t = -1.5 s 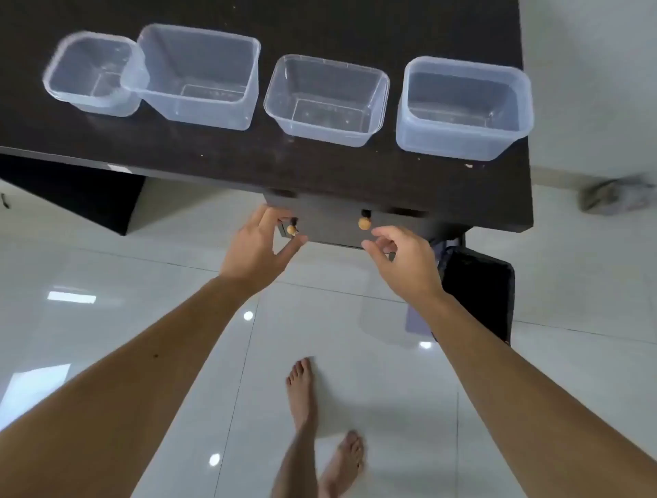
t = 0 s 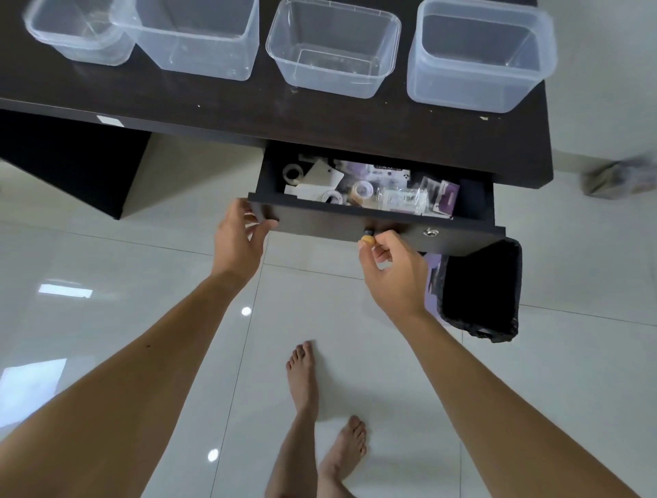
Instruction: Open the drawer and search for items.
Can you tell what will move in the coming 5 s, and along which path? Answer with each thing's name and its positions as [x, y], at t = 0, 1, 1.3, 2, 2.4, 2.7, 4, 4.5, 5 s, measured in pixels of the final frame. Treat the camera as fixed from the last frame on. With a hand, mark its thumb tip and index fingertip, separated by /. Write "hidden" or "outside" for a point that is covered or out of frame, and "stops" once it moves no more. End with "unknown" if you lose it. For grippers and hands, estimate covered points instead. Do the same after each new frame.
black desk drawer: [376, 200] [376, 240] [372, 234] stops
purple and white barcode packet: [398, 200] [398, 200] [398, 200] [398, 200] [398, 200] [394, 257] [373, 249] [337, 235] [346, 226]
purple and white barcode packet: [441, 197] [441, 197] [441, 197] [441, 197] hidden hidden hidden hidden [426, 235]
left hand: [271, 219]/[260, 207] [250, 302]/[246, 299] [249, 301]/[238, 286] [325, 221]/[313, 195] [337, 252]/[334, 227] [357, 240]/[356, 216] [363, 241]/[368, 219] [319, 220]/[331, 209] [335, 223]/[339, 207]
right hand: [370, 239]/[376, 255] [368, 325]/[373, 335] [373, 345]/[374, 323] [370, 264]/[372, 246] [395, 266]/[397, 256] [406, 256]/[403, 254] [384, 226]/[394, 220] [418, 243]/[419, 212] [422, 208]/[415, 207]

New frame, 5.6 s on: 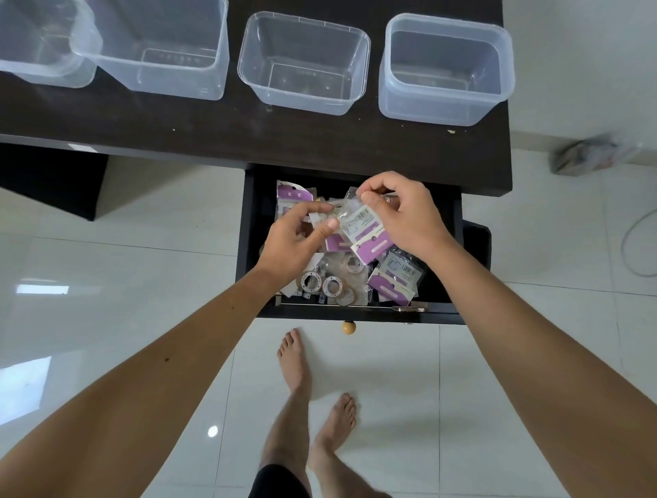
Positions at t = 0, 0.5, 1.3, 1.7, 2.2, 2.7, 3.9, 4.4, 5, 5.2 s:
purple and white barcode packet: [328, 228] [320, 240] [307, 241] [307, 239] hidden hidden hidden hidden hidden hidden
purple and white barcode packet: [365, 232] [349, 251] [328, 250] [325, 249] [367, 257] [321, 248] hidden hidden hidden hidden
clear plastic wrapper: [398, 251] [398, 251] [398, 251] [377, 230] [392, 250] [335, 240] [318, 254] [214, 217] [177, 213] [169, 212]
purple and white barcode packet: [396, 275] [396, 275] [396, 275] [396, 275] [396, 275] [387, 284] [329, 272] [243, 247] [225, 247] [218, 246]
small purple blister pack: hidden hidden hidden hidden hidden hidden hidden [333, 238] [320, 238] [310, 253]
left hand: [334, 219]/[330, 210] [328, 233]/[329, 225] [300, 230]/[311, 224] [295, 229]/[306, 219] [359, 237]/[353, 217] [306, 240]/[313, 203] [327, 252]/[315, 227] [234, 227]/[222, 195] [217, 227]/[197, 187] [208, 227]/[195, 192]
right hand: [367, 194]/[359, 197] [346, 220]/[349, 216] [377, 249]/[383, 232] [400, 223]/[401, 222] [388, 221]/[386, 216] [381, 289]/[376, 253] [332, 241]/[327, 221] [324, 260]/[338, 219] [317, 229]/[316, 222] [301, 259]/[307, 238]

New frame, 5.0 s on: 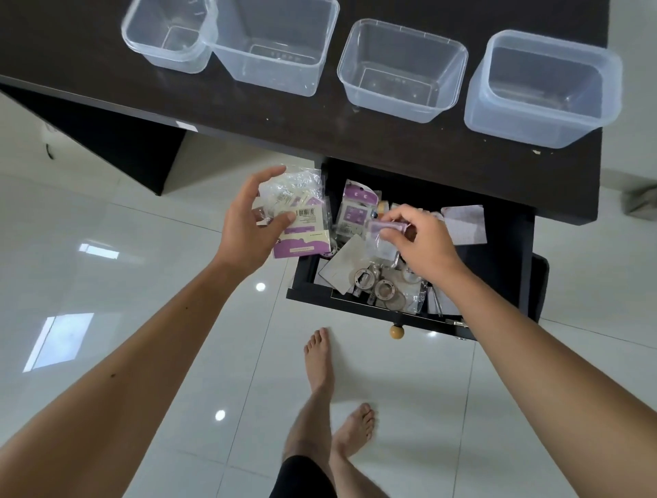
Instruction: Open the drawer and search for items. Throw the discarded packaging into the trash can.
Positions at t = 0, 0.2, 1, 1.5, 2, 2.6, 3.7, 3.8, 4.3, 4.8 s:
clear plastic wrapper: [293, 189] [288, 188] [278, 194] [290, 189] hidden hidden hidden hidden hidden hidden
purple and white barcode packet: [302, 232] [295, 230] [287, 232] [300, 227] [349, 240] [312, 237] [435, 246] [488, 248] [634, 291] [599, 314]
small purple blister pack: [386, 238] [370, 252] [374, 208] [405, 206] [387, 199] [321, 201] [450, 210] [500, 210] [653, 259] [605, 289]
white backing card: [346, 264] [343, 267] [349, 226] [370, 220] [362, 221] [309, 221] [428, 231] [474, 233] [621, 282] hidden
purple-topped blister package: [357, 207] [357, 207] [359, 204] [392, 201] [373, 192] [318, 188] [456, 194] [511, 194] hidden hidden
clear plastic bag: hidden hidden [401, 279] [401, 279] [401, 279] [402, 284] [490, 239] [514, 259] [634, 313] [601, 322]
left hand: [292, 213]/[281, 174] [284, 212]/[278, 178] [277, 214]/[269, 182] [291, 208]/[284, 177] [343, 200]/[344, 177] [307, 216]/[301, 183] [425, 223]/[432, 184] [472, 224]/[489, 186] [616, 271]/[637, 229] [577, 293]/[585, 270]
right hand: [381, 230]/[382, 223] [359, 257]/[366, 238] [358, 214]/[374, 193] [387, 210]/[401, 212] [363, 206]/[382, 191] [385, 272]/[390, 256] [498, 222]/[506, 223] [520, 227]/[529, 230] [649, 280]/outside [605, 300]/[617, 283]

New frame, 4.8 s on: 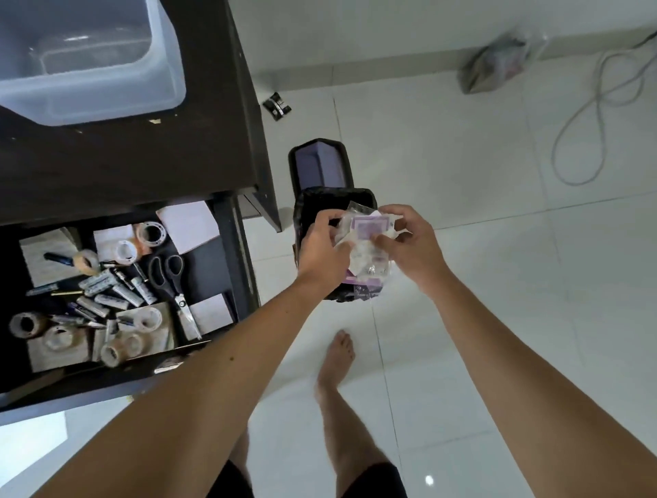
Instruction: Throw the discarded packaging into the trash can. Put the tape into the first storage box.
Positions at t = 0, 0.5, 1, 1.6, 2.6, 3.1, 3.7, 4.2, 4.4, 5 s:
purple and white barcode packet: [363, 259] [349, 255] [326, 273] hidden hidden hidden hidden hidden hidden hidden
small purple blister pack: [370, 226] [351, 233] hidden hidden hidden hidden hidden hidden hidden hidden
clear plastic bag: [368, 267] [352, 266] hidden hidden hidden hidden hidden hidden hidden hidden
small yellowish tape roll: [86, 262] [86, 262] [86, 262] hidden [80, 264] [66, 283] [99, 254] [145, 252] [126, 248] [24, 324]
small yellowish tape roll: [151, 234] [151, 234] [151, 234] [151, 234] [151, 234] [148, 242] [170, 269] [184, 270] [185, 270] hidden
small yellowish tape roll: [126, 252] [126, 252] [126, 252] [126, 252] [126, 252] [126, 252] [126, 252] [165, 245] [144, 241] [47, 313]
small yellowish tape roll: [148, 319] [148, 319] [148, 319] [148, 319] [139, 301] [155, 283] [174, 262] [184, 272] [185, 271] hidden
left hand: [346, 241]/[344, 213] [336, 246]/[317, 219] [338, 221]/[324, 191] [63, 298]/[52, 270] [83, 276]/[76, 249] [81, 296]/[57, 267] [115, 264]/[102, 223] [160, 261]/[160, 230] [143, 258]/[141, 228] [53, 330]/[29, 307]
right hand: [373, 238]/[378, 213] [356, 241]/[363, 214] [360, 222]/[364, 197] [156, 276]/[154, 254] [133, 317]/[117, 297] [126, 262]/[106, 236] [162, 270]/[144, 267] [153, 292]/[153, 281] [154, 289]/[154, 277] [113, 356]/[80, 351]

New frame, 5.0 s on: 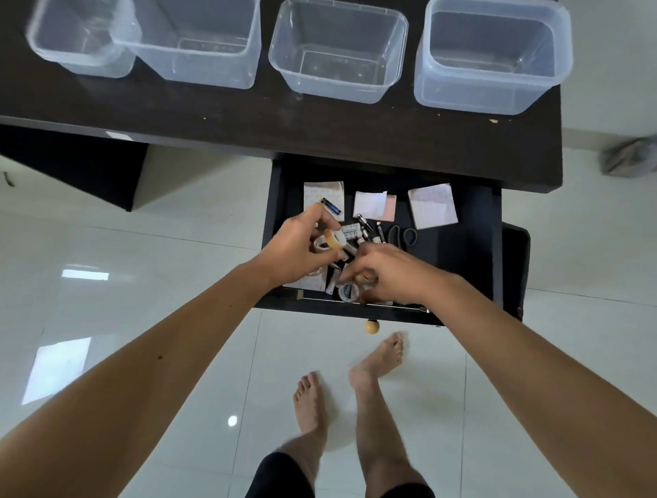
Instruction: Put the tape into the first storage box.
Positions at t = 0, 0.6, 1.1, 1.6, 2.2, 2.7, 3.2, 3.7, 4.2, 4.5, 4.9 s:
small yellowish tape roll: [322, 242] hidden hidden hidden hidden [267, 231] [221, 245] [221, 245] [177, 200] [89, 103] [22, 20]
small yellowish tape roll: hidden hidden hidden hidden hidden [362, 264] [338, 238] [309, 208] [276, 173] [189, 40] outside
small yellowish tape roll: [335, 240] [317, 241] [312, 264] [312, 266] [323, 260] [276, 229] [228, 240] [227, 241] [185, 193] [94, 90] [20, 1]
small yellowish tape roll: [349, 292] [349, 290] [363, 293] [370, 285] [370, 281] [353, 265] [328, 240] [299, 210] [264, 175] [175, 42] outside
small yellowish tape roll: hidden hidden hidden [363, 295] [363, 288] [345, 268] [304, 240] [302, 242] [258, 179] [169, 51] outside
small yellowish tape roll: hidden hidden hidden hidden hidden [370, 263] [346, 236] [317, 204] [284, 167] [197, 28] outside
small yellowish tape roll: [313, 268] [313, 268] [309, 269] hidden hidden [286, 230] [237, 241] [237, 241] [199, 193] [116, 94] [43, 7]
small clear tape roll: [291, 246] [291, 246] [291, 246] [291, 246] [291, 246] [291, 246] [290, 246] [291, 246] [250, 182] [157, 58] outside
left hand: [341, 254]/[337, 230] [324, 261]/[333, 234] [302, 260]/[328, 258] [298, 279]/[331, 257] [317, 275]/[331, 254] [281, 246]/[299, 221] [232, 255]/[246, 230] [236, 257]/[244, 230] [201, 206]/[200, 173] [120, 99]/[106, 62] [41, 19]/outside
right hand: [360, 292]/[336, 279] [358, 296]/[333, 283] [380, 296]/[354, 285] [366, 301]/[354, 289] [371, 301]/[356, 280] [353, 280]/[330, 260] [295, 257]/[287, 232] [292, 256]/[286, 234] [257, 197]/[244, 167] [160, 71]/[145, 28] outside

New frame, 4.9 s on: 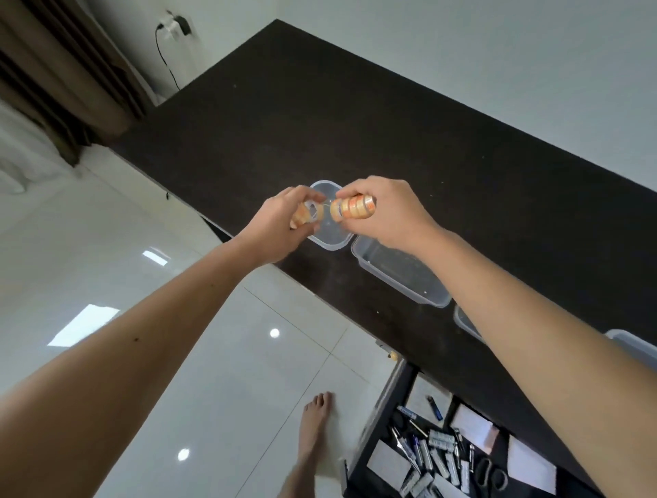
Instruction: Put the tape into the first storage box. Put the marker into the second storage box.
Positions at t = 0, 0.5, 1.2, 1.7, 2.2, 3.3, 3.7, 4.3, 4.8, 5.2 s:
small yellowish tape roll: [358, 206] [341, 203] hidden hidden hidden hidden hidden hidden hidden hidden
small yellowish tape roll: [310, 212] [316, 199] hidden hidden hidden hidden hidden hidden hidden hidden
small yellowish tape roll: [368, 205] [341, 198] hidden hidden hidden hidden hidden hidden hidden hidden
small clear tape roll: [337, 211] [324, 205] hidden hidden hidden hidden hidden hidden hidden hidden
short blue and black marker: [434, 408] [434, 408] [434, 408] [434, 408] [434, 408] [433, 423] hidden hidden hidden hidden
short black marker: [463, 447] [463, 447] [463, 447] [463, 447] [463, 447] [461, 440] [469, 450] [491, 467] [486, 472] [492, 475]
left hand: [316, 225]/[320, 197] [321, 229]/[323, 187] [367, 278]/[365, 247] [430, 461]/[435, 431] [428, 462]/[441, 442] [432, 428]/[436, 427] [441, 445]/[444, 427] [441, 450]/[441, 430] [451, 464]/[443, 447] [447, 453]/[451, 448]
right hand: [337, 218]/[338, 195] [333, 215]/[330, 184] [388, 266]/[390, 241] [485, 485]/[486, 462] outside/[448, 496] [462, 447]/[458, 426] [458, 449]/[466, 447] [479, 466]/[473, 462] [464, 465]/[468, 462] [485, 471]/[475, 461]

